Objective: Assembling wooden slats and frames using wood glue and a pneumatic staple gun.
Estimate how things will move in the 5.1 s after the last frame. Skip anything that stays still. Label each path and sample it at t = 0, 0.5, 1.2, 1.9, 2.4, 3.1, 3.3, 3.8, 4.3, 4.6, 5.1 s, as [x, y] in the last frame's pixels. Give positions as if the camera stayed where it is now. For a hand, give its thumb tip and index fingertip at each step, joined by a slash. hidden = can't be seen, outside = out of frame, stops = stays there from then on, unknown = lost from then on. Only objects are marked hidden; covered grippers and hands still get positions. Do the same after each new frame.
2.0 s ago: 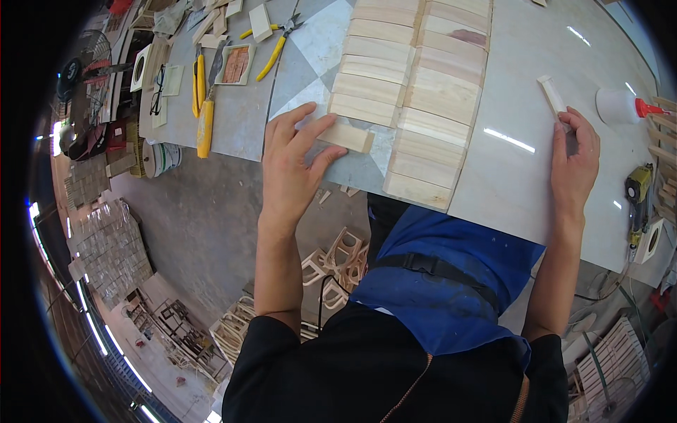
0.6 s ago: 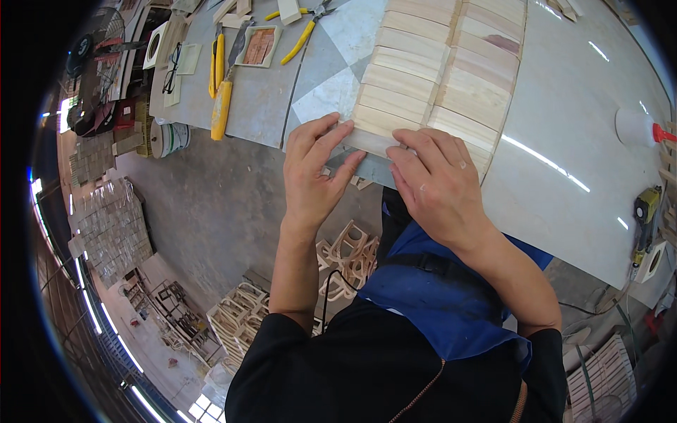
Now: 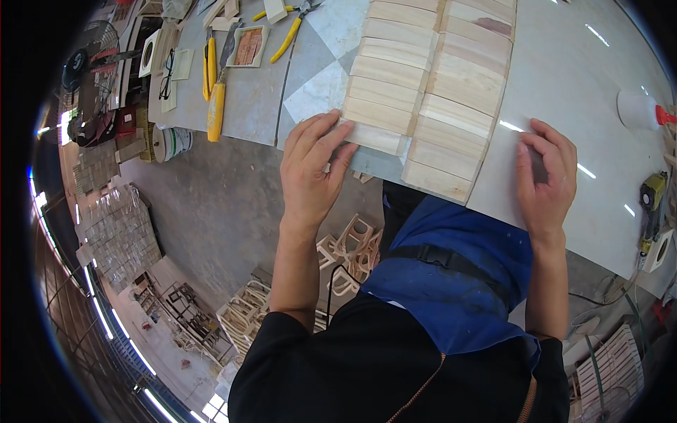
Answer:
light wooden slat: outside outside outside outside [595, 18] [414, 152] [388, 171] [368, 164] [371, 157] [371, 157] [361, 161]
left hand: [352, 149]/[353, 126] [354, 153]/[358, 131] outside outside outside [393, 172]/[383, 152] [375, 183]/[380, 168] [355, 174]/[360, 160] [364, 169]/[364, 151] [370, 176]/[361, 147] [379, 188]/[330, 87]
right hand: [518, 150]/[519, 139] [514, 149]/[516, 138] [506, 154]/[509, 142] [500, 153]/[504, 147] [510, 154]/[522, 138] [444, 190]/[459, 156] [420, 198]/[424, 168] [445, 184]/[452, 157] [469, 179]/[475, 157] [467, 179]/[470, 158] [432, 201]/[488, 137]

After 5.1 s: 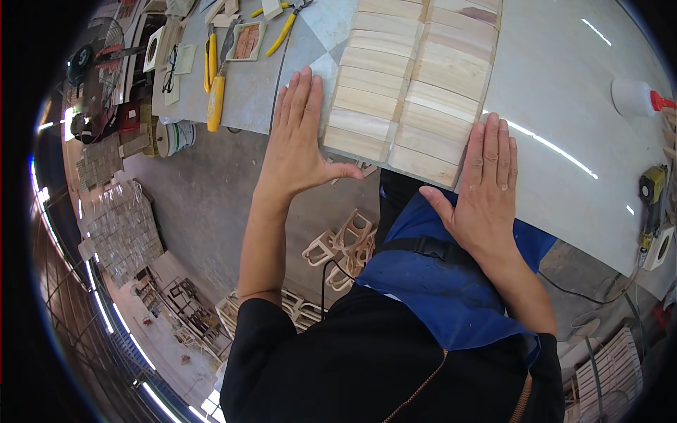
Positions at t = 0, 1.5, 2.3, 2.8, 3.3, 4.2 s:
left hand: [369, 175]/[322, 77] [371, 126]/[345, 39] [374, 126]/[348, 39] unknown
right hand: [422, 188]/[476, 124] [420, 143]/[493, 87] [349, 150]/[388, 67] [349, 151]/[387, 68] [348, 150]/[387, 71] [438, 64]/[505, 29]

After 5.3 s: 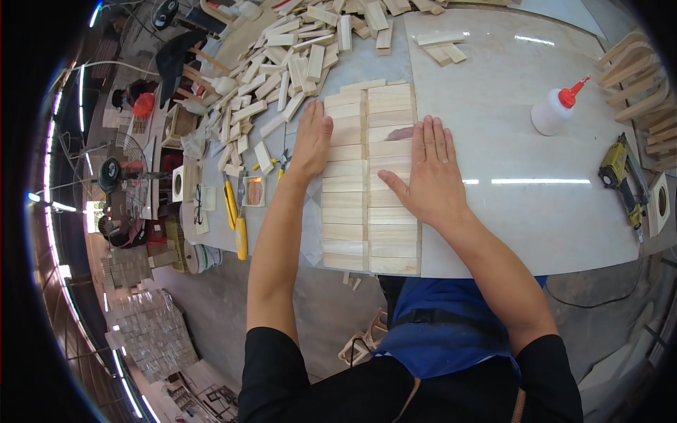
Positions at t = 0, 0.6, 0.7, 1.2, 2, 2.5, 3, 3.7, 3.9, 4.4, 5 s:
left hand: [330, 119]/[317, 104] [323, 124]/[313, 105] [325, 126]/[314, 104] [344, 265]/[333, 223] [361, 273]/[355, 236] [368, 273]/[365, 240] [368, 272]/[365, 242] [364, 278]/[367, 239] [363, 274]/[367, 239] [370, 275]/[367, 247] [370, 275]/[368, 247]

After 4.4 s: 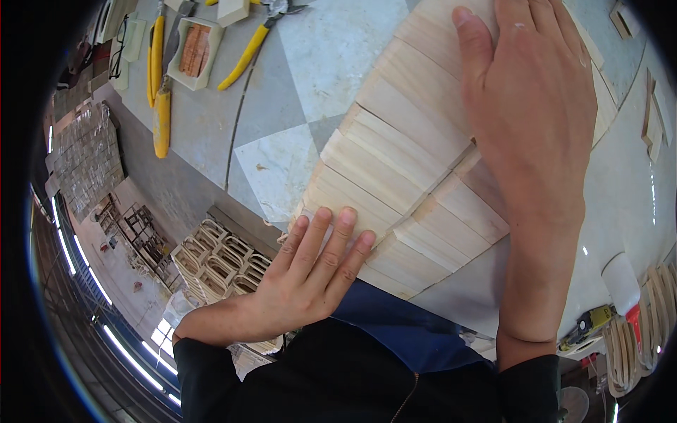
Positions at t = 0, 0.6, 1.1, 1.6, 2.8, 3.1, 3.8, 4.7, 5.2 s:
beveled wooden slat: [403, 149] [403, 149] [403, 149] [403, 149] [443, 77] [442, 81] [323, 228] [345, 335] [328, 345]
left hand: [347, 257]/[364, 231] [347, 257]/[364, 229] [352, 256]/[373, 231] [354, 252]/[375, 226] [410, 248]/[404, 167] [413, 244]/[405, 167] [407, 247]/[398, 174] [354, 302]/[338, 260] [324, 323]/[352, 295]
right hand: [475, 20]/outside [481, 16]/outside [485, 15]/outside [493, 15]/outside [471, 74]/[461, 66] [466, 79]/[455, 70] [357, 215]/[278, 170] [336, 343]/[302, 368] [352, 367]/[339, 370]

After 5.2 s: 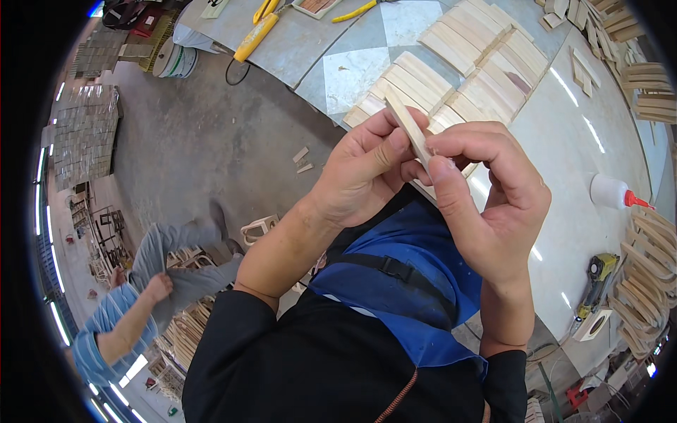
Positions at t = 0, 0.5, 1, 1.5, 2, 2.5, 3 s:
pale wooden slat: [379, 117] [379, 117] [379, 117] [379, 117] [384, 132] [396, 123] [397, 99]
light wooden slat: hidden hidden [371, 133] [371, 133] [375, 146] [384, 135] [385, 110]
beveled wooden slat: [410, 132] [388, 143] [268, 135] hidden hidden hidden hidden
cream wooden slat: hidden hidden [394, 106] [394, 106] [394, 109] [407, 97] [410, 85]
cream wooden slat: [407, 91] [407, 91] [407, 91] [407, 91] [401, 91] [413, 77] [422, 72]
whitish wooden slat: [419, 78] [419, 78] [419, 78] [419, 78] [412, 75] [426, 64] [432, 60]
left hand: [398, 134]/[421, 115] [357, 114]/[397, 109] [252, 135]/[274, 122] [318, 118]/[318, 80] [369, 159]/[390, 137] [382, 148]/[402, 126] [369, 25]/[354, 7]
right hand: [432, 168]/[428, 143] [432, 169]/[430, 158] [462, 151]/[458, 145] [437, 160]/[442, 136] [420, 120]/[415, 94] [431, 106]/[426, 81] [516, 125]/[517, 104]

